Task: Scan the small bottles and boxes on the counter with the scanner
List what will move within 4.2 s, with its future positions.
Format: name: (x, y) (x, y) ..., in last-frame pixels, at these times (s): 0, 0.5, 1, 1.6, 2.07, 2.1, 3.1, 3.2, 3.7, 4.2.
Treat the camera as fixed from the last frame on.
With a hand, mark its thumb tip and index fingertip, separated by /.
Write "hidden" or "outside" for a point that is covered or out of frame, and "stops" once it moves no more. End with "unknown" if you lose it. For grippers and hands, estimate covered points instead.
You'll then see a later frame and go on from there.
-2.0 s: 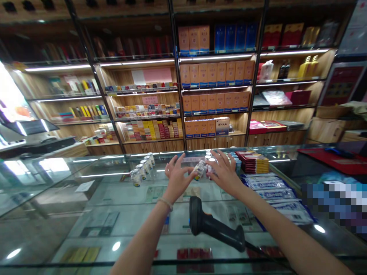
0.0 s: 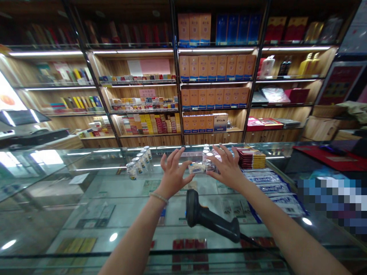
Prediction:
black handheld barcode scanner: (208, 217) (208, 217) (208, 217) (208, 217) (208, 217) (208, 217) (202, 213) (202, 213) (210, 203) (215, 190)
small white gum bottle: (197, 167) (198, 167) (197, 168) (195, 166) (194, 164) (195, 164) (193, 163) (193, 163) (191, 162) (188, 159)
left hand: (192, 173)/(191, 164) (193, 174)/(191, 164) (194, 174)/(190, 164) (193, 174)/(189, 163) (191, 171)/(188, 161) (191, 171)/(188, 161) (189, 169)/(186, 160) (189, 169)/(186, 160) (188, 168)/(185, 159) (184, 165)/(181, 157)
right hand: (207, 171)/(207, 158) (209, 168)/(208, 161) (208, 168)/(208, 161) (208, 166)/(205, 158) (205, 176)/(203, 157) (204, 179)/(204, 158) (197, 222)/(202, 207) (198, 221)/(202, 207) (213, 216)/(207, 194) (210, 204)/(208, 188)

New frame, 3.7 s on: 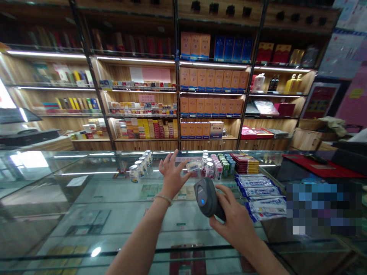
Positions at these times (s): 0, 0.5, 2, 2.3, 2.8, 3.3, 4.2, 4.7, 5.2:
black handheld barcode scanner: (213, 203) (218, 190) (210, 192) (206, 197) (204, 205) (202, 208) (209, 212) stops
right hand: (215, 214)/(210, 195) (214, 202)/(211, 188) (211, 199)/(213, 191) (206, 204)/(210, 195) (204, 213)/(207, 203) (201, 220)/(204, 204) (206, 172)/(208, 159) (210, 167)/(208, 161) (205, 164)/(208, 161)

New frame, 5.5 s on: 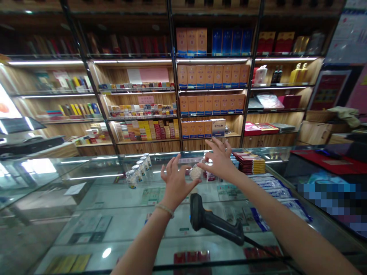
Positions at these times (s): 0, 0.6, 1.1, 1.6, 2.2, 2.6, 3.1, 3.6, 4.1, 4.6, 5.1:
small white gum bottle: (196, 173) (194, 170) (196, 169) (197, 171) (197, 173) (197, 172) (197, 169) (197, 162) (197, 158) (197, 157) (198, 160)
left hand: (198, 178)/(190, 170) (192, 175)/(190, 173) (192, 175)/(192, 171) (193, 176)/(192, 170) (194, 178)/(194, 164) (193, 178)/(193, 166) (194, 174)/(194, 165) (193, 167)/(194, 158) (194, 162)/(195, 154) (193, 161)/(194, 153) (192, 163)/(194, 149)
right hand: (197, 161)/(207, 165) (194, 160)/(202, 163) (194, 161)/(198, 160) (194, 168)/(198, 165) (195, 173)/(198, 167) (200, 175)/(199, 164) (198, 172)/(200, 164) (200, 154)/(198, 156) (199, 150)/(199, 152) (199, 150)/(199, 151) (198, 150)/(198, 148)

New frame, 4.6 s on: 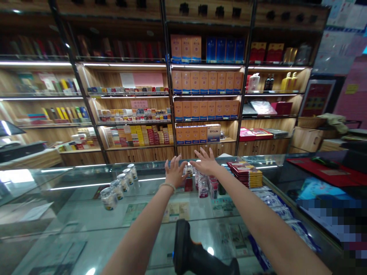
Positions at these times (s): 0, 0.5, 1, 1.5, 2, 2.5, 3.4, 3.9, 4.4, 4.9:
small white gum bottle: (108, 199) (108, 199) (108, 199) (108, 199) (108, 199) (108, 199) (110, 204) (113, 198) (144, 187) (174, 178)
left hand: (185, 174)/(186, 164) (183, 176)/(186, 160) (179, 175)/(178, 158) (171, 183)/(172, 164) (138, 190)/(137, 173) (111, 199)/(98, 184) (112, 211)/(106, 210) (120, 208)/(114, 204) (146, 194)/(138, 191) (177, 186)/(169, 184)
right hand: (190, 162)/(191, 162) (189, 162)/(189, 159) (187, 167)/(187, 159) (179, 176)/(178, 166) (150, 185)/(152, 175) (118, 198)/(122, 185) (108, 206)/(110, 195) (120, 201)/(121, 190) (148, 185)/(148, 175) (177, 176)/(176, 166)

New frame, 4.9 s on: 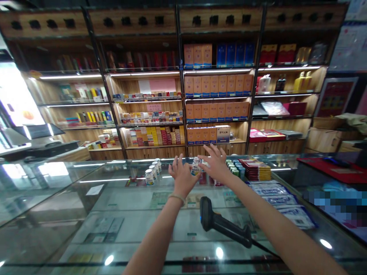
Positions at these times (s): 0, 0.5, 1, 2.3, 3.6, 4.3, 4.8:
small white gum bottle: (196, 167) (209, 170) (209, 172) (209, 171) (212, 175) (209, 172) (206, 171)
left hand: (199, 173)/(192, 171) (214, 175)/(206, 172) (212, 178)/(204, 175) (205, 178)/(204, 174) (210, 181)/(207, 171) (207, 178)/(203, 169) (204, 177)/(201, 169)
right hand: (199, 164)/(198, 157) (209, 164)/(211, 162) (209, 163)/(211, 163) (220, 172)/(216, 164) (223, 177)/(224, 172) (218, 184)/(219, 161) (209, 240)/(214, 200)

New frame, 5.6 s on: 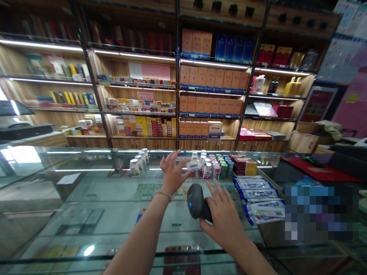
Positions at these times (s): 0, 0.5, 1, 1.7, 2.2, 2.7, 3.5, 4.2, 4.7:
black handheld barcode scanner: (202, 208) (221, 194) (217, 196) (214, 197) (204, 206) (202, 212) (209, 216) stops
right hand: (203, 216)/(203, 206) (219, 206)/(214, 194) (216, 209)/(211, 197) (217, 207)/(215, 197) (203, 216)/(207, 204) (199, 221)/(204, 207) (203, 176)/(208, 158) (203, 157)/(206, 161) (203, 160)/(205, 161)

